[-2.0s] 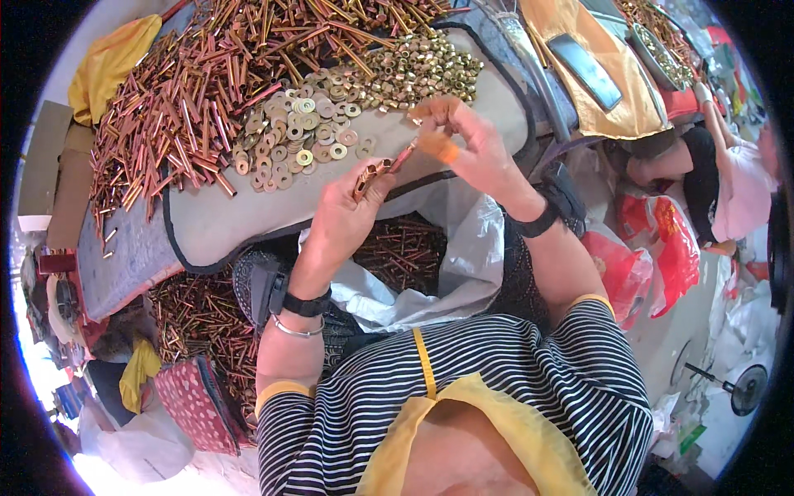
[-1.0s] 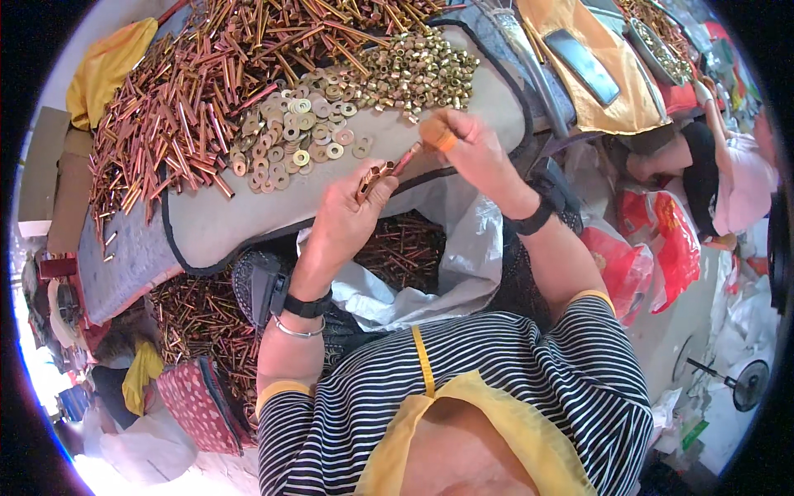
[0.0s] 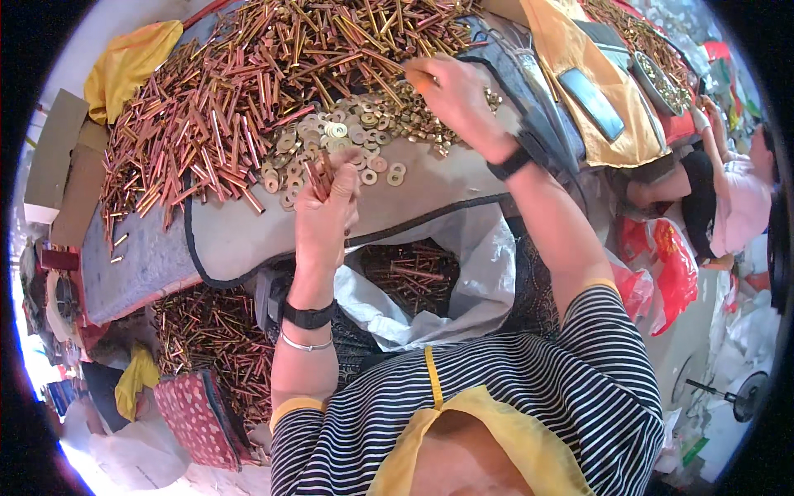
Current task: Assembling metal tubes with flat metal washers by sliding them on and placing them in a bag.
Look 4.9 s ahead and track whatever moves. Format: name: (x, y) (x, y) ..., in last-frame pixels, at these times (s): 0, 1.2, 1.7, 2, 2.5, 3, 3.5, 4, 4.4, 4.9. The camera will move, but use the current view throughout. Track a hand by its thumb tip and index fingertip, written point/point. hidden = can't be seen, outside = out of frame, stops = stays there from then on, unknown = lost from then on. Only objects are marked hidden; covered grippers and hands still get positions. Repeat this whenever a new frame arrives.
handful of copper-colored metal tubes: (319, 176) (306, 184) (306, 182) (307, 186) (300, 190) (310, 187) (339, 187) (362, 198) (347, 184) (365, 192)
golden metal tube: hidden (310, 153) (320, 148) (319, 152) (312, 153) (320, 151) (363, 155) (369, 174) (356, 158) (394, 172)
brass bolt: (404, 68) (376, 169) (409, 176) (408, 173) (394, 183) (405, 174) (413, 164) (364, 167) (353, 151) (394, 160)
left hand: (351, 169)/(356, 152) (296, 154)/(307, 142) (310, 153)/(319, 145) (308, 155)/(318, 146) (300, 157)/(312, 147) (308, 155)/(318, 147) (352, 157)/(360, 152) (363, 162)/(378, 155) (346, 156)/(362, 137) (389, 168)/(407, 167)
right hand: (411, 74)/(411, 68) (406, 170)/(397, 169) (427, 172)/(418, 167) (427, 170)/(425, 166) (406, 180)/(411, 176) (422, 174)/(400, 171) (426, 171)/(416, 152) (475, 135)/(472, 118) (454, 162)/(444, 153) (459, 150)/(450, 142)

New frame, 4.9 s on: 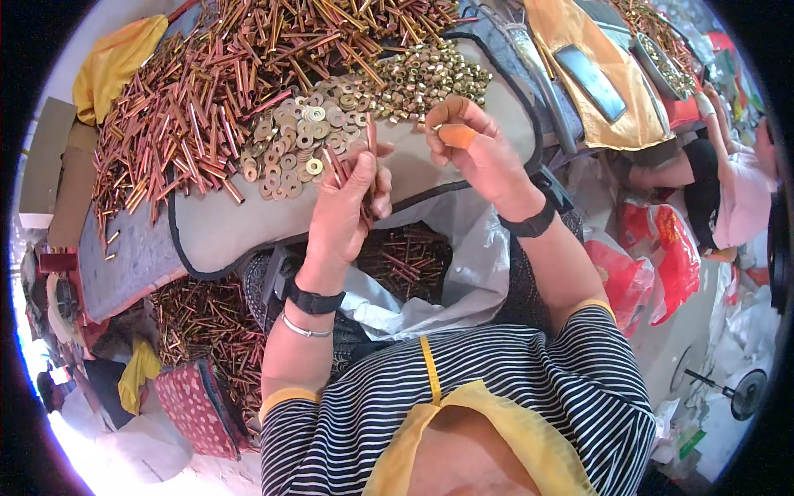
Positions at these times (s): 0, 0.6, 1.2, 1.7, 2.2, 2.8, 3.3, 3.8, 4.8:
handful of copper-colored metal tubes: (341, 177) (364, 180) (376, 185) (384, 190) (377, 192) (372, 193) (368, 197) (370, 189) (387, 218)
golden metal tube: (372, 155) (404, 155) (422, 166) (410, 165) (409, 170) (411, 169) (405, 178) (406, 167) (428, 212)
brass bolt: (371, 143) (406, 148) hidden hidden hidden hidden hidden hidden hidden
small brass nut: (438, 128) (448, 122) (434, 147) (430, 142) (425, 154) (425, 155) (423, 153) (421, 152) hidden
left hand: (365, 152)/(386, 150) (402, 170)/(410, 162) (413, 180)/(421, 180) (400, 184)/(403, 167) (406, 186)/(409, 173) (400, 189)/(402, 178) (397, 193)/(401, 183) (397, 187)/(400, 177) (397, 205)/(402, 187)
right hand: (442, 130)/(431, 122) (460, 125)/(441, 114) (443, 147)/(433, 141) (431, 140)/(434, 145) (431, 147)/(436, 155) (430, 147)/(432, 143) (430, 154)/(433, 137) (430, 144)/(431, 137) (422, 136)/(425, 132)

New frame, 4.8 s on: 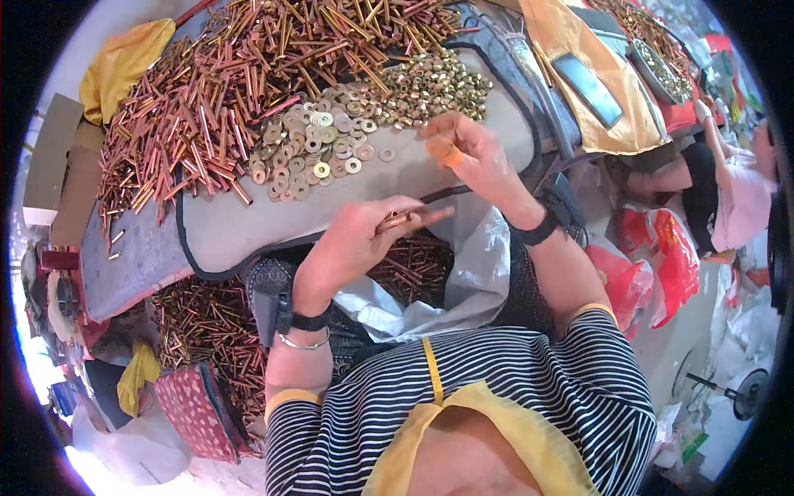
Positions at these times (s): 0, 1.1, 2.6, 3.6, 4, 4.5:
handful of copper-colored metal tubes: (392, 223) (303, 166) (357, 177) (328, 159) (335, 160) (345, 173)
copper-colored metal tube: hidden (319, 153) (391, 178) (379, 158) (384, 163) (379, 184)
brass bolt: hidden (399, 156) (429, 170) (431, 153) (428, 165) (385, 191)
flat metal washer: (386, 154) (386, 157) (430, 169) (431, 151) (428, 164) (399, 201)
left hand: (402, 210)/(407, 194) (309, 147)/(319, 128) (380, 181)/(385, 176) (357, 159)/(359, 158) (369, 159)/(369, 158) (355, 159)/(377, 159)
right hand: (426, 144)/(429, 141) (421, 160)/(416, 153) (449, 169)/(431, 159) (445, 161)/(431, 146) (442, 172)/(428, 156) (435, 128)/(431, 112)

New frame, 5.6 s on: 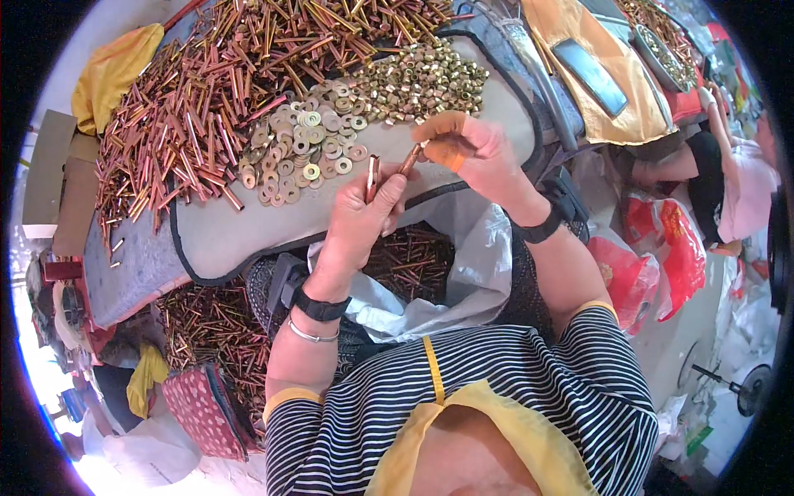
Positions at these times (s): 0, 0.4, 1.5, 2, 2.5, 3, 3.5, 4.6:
handful of copper-colored metal tubes: (371, 180) (391, 194) (373, 184) (375, 187) (378, 187) (376, 190) (401, 214) (287, 155)
copper-colored metal tube: (407, 164) (407, 174) (406, 169) (407, 171) (411, 173) (406, 178) (439, 211) hidden
small brass nut: (423, 144) (420, 158) (420, 151) (421, 155) (426, 160) hidden hidden hidden
left hand: (400, 177)/(412, 177) (398, 186)/(399, 177) (401, 183)/(406, 178) (403, 185)/(406, 179) (403, 191)/(406, 186) (401, 192)/(406, 185) (421, 220)/(419, 214) (277, 153)/(291, 139)
right hand: (427, 148)/(420, 135) (411, 148)/(421, 149) (430, 142)/(430, 134) (425, 141)/(424, 144) (422, 158)/(423, 150) (424, 157)/(423, 156) (454, 131)/(444, 145) (388, 65)/(381, 52)

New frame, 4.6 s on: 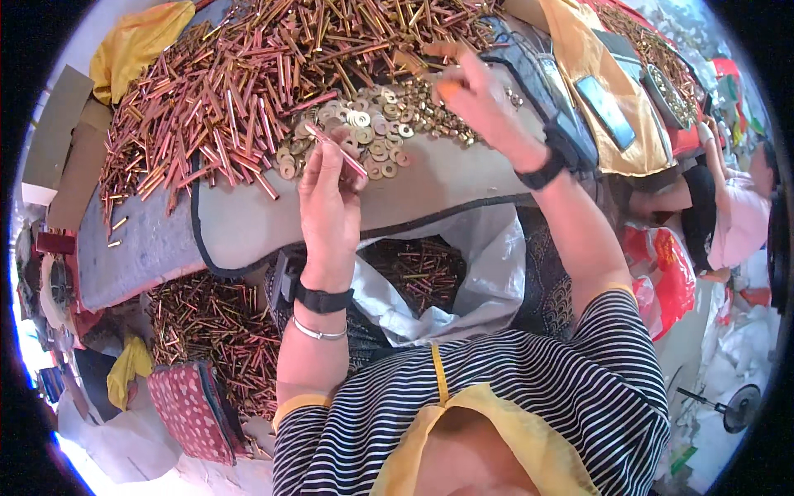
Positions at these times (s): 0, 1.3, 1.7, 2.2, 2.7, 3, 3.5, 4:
handful of copper-colored metal tubes: (337, 150) (377, 147) (389, 152) (426, 182) (366, 139) (381, 159) (425, 167) (445, 182)
brass bolt: (424, 74) (443, 154) (442, 164) (426, 182) hidden hidden hidden hidden
flat metal washer: hidden (433, 150) (436, 163) (441, 208) hidden hidden hidden hidden
small brass nut: hidden hidden hidden hidden hidden hidden (466, 146) (459, 165)
left hand: (330, 146)/(342, 135) (366, 147)/(376, 143) (378, 149)/(387, 147) (415, 168)/(430, 157) (358, 142)/(378, 127) (373, 144)/(392, 136) (424, 169)/(436, 167) (440, 192)/(449, 191)
right hand: (442, 81)/(437, 68) (456, 164)/(439, 144) (457, 169)/(441, 155) (478, 132)/(476, 115) (427, 129)/(417, 117) (441, 157)/(432, 146) (473, 146)/(462, 141) (466, 165)/(462, 155)

